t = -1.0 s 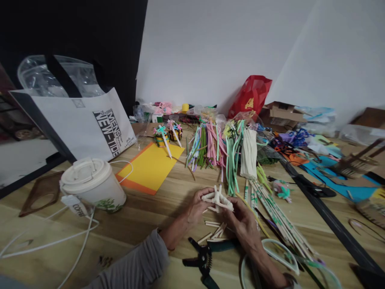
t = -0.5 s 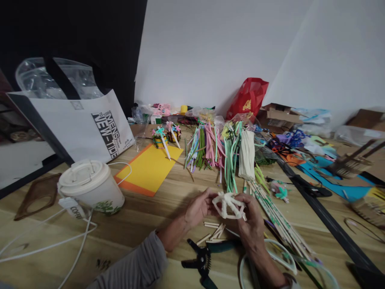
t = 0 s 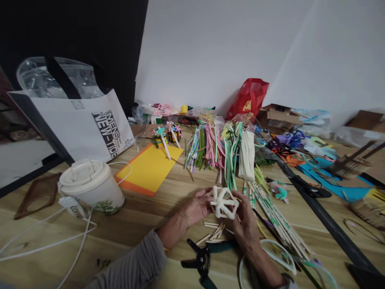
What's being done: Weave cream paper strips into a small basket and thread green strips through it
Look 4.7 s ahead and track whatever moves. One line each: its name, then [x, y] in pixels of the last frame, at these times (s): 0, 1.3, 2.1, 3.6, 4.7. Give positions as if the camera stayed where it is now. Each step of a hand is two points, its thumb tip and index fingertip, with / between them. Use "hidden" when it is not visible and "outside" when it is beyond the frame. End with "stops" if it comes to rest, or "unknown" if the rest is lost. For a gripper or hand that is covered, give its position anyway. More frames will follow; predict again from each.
left hand: [214, 200]/[216, 190] [218, 205]/[221, 193] [220, 206]/[222, 197] [216, 199]/[219, 191] [214, 195]/[214, 187]
right hand: [230, 208]/[232, 194] [224, 208]/[222, 204] [226, 206]/[219, 198] [227, 205]/[221, 200] [231, 202]/[227, 195]

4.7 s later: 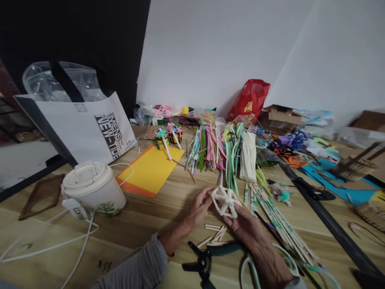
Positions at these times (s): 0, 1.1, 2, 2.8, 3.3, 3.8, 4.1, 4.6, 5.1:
cream hexagonal woven basket frame: [226, 201] [213, 205] [216, 193] [212, 198] [213, 202] [213, 202] [213, 202] [216, 200] [221, 198]
left hand: [216, 197]/[216, 189] [211, 190]/[213, 194] [212, 198]/[214, 184] [209, 202]/[211, 187] [212, 202]/[213, 191] [211, 201]/[213, 191] [211, 201]/[213, 191] [211, 194]/[216, 191] [216, 195]/[215, 190]
right hand: [232, 204]/[228, 197] [220, 212]/[218, 214] [225, 208]/[222, 212] [223, 214]/[220, 215] [225, 211]/[221, 205] [223, 213]/[219, 209] [224, 212]/[220, 206] [224, 214]/[222, 196] [229, 202]/[223, 205]

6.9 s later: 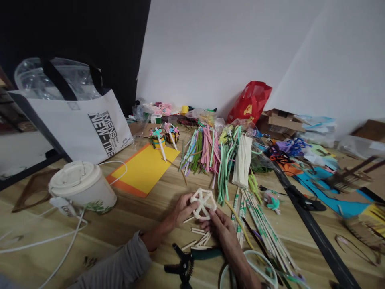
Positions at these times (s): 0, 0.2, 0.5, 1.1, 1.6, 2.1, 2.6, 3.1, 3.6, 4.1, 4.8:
left hand: [201, 204]/[203, 203] [202, 202]/[202, 205] [202, 202]/[202, 204] [201, 205]/[202, 203] [201, 206]/[201, 203] [202, 199]/[202, 207] [200, 196]/[205, 203] [200, 195]/[201, 201] [202, 198]/[203, 205] stops
right hand: [210, 210]/[201, 213] [210, 212]/[202, 213] [209, 213]/[201, 215] [210, 212]/[202, 213] [209, 211]/[201, 215] [211, 210]/[203, 216] [209, 211]/[201, 219] [217, 205]/[208, 222] [238, 181]/[240, 181] [242, 181]/[241, 184] [243, 177]/[243, 186]

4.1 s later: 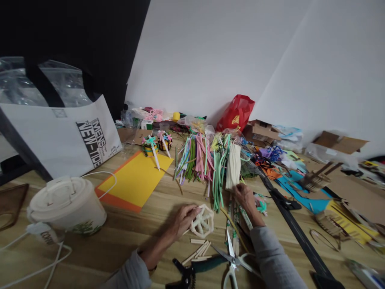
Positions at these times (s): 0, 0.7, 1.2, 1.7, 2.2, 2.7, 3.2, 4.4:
pair of long cream strips: hidden hidden [235, 184] [235, 194] [243, 210] [255, 191] [187, 242] [180, 262]
single long cream strip: hidden hidden hidden hidden [243, 210] [255, 191] [187, 242] [180, 262]
left hand: [202, 209]/[203, 216] [203, 210]/[203, 218] [203, 211]/[204, 216] [205, 217]/[206, 213] [201, 210]/[202, 209] [199, 205]/[200, 207] [206, 225]/[206, 231] [209, 227]/[205, 229]
right hand: [235, 187]/[234, 190] [236, 184]/[236, 192] [234, 191]/[239, 200] [233, 201]/[235, 209] [241, 203]/[241, 216] [253, 217]/[257, 237] [220, 241]/[227, 259] [210, 215]/[209, 222]

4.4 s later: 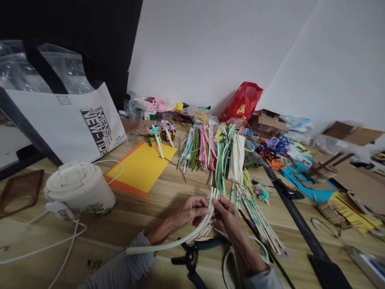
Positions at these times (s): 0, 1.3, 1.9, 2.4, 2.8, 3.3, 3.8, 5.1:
pair of long cream strips: [183, 240] [171, 230] [182, 239] [194, 247] [195, 246] [193, 249] [192, 250] [191, 252]
single long cream strip: [183, 240] hidden [249, 217] stops
left hand: [211, 211]/[207, 213] [199, 200]/[198, 203] [211, 214]/[208, 216] [212, 205]/[211, 210] [210, 203]/[207, 208] [211, 209]/[207, 212] [212, 210]/[207, 213] [209, 213]/[207, 218]

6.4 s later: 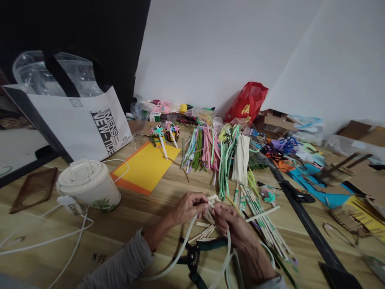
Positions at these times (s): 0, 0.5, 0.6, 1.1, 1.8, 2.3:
pair of long cream strips: [203, 245] [207, 243] [207, 243] [207, 236] [226, 236] [236, 245]
left hand: [212, 207]/[208, 211] [210, 213]/[214, 219] [210, 213]/[214, 219] [213, 208]/[213, 216] [210, 216]/[210, 220] [209, 211]/[211, 214]
right hand: [215, 208]/[215, 217] [219, 209]/[224, 226] [217, 210]/[222, 226] [216, 211]/[215, 221] [214, 213]/[218, 225] [218, 207]/[217, 208]

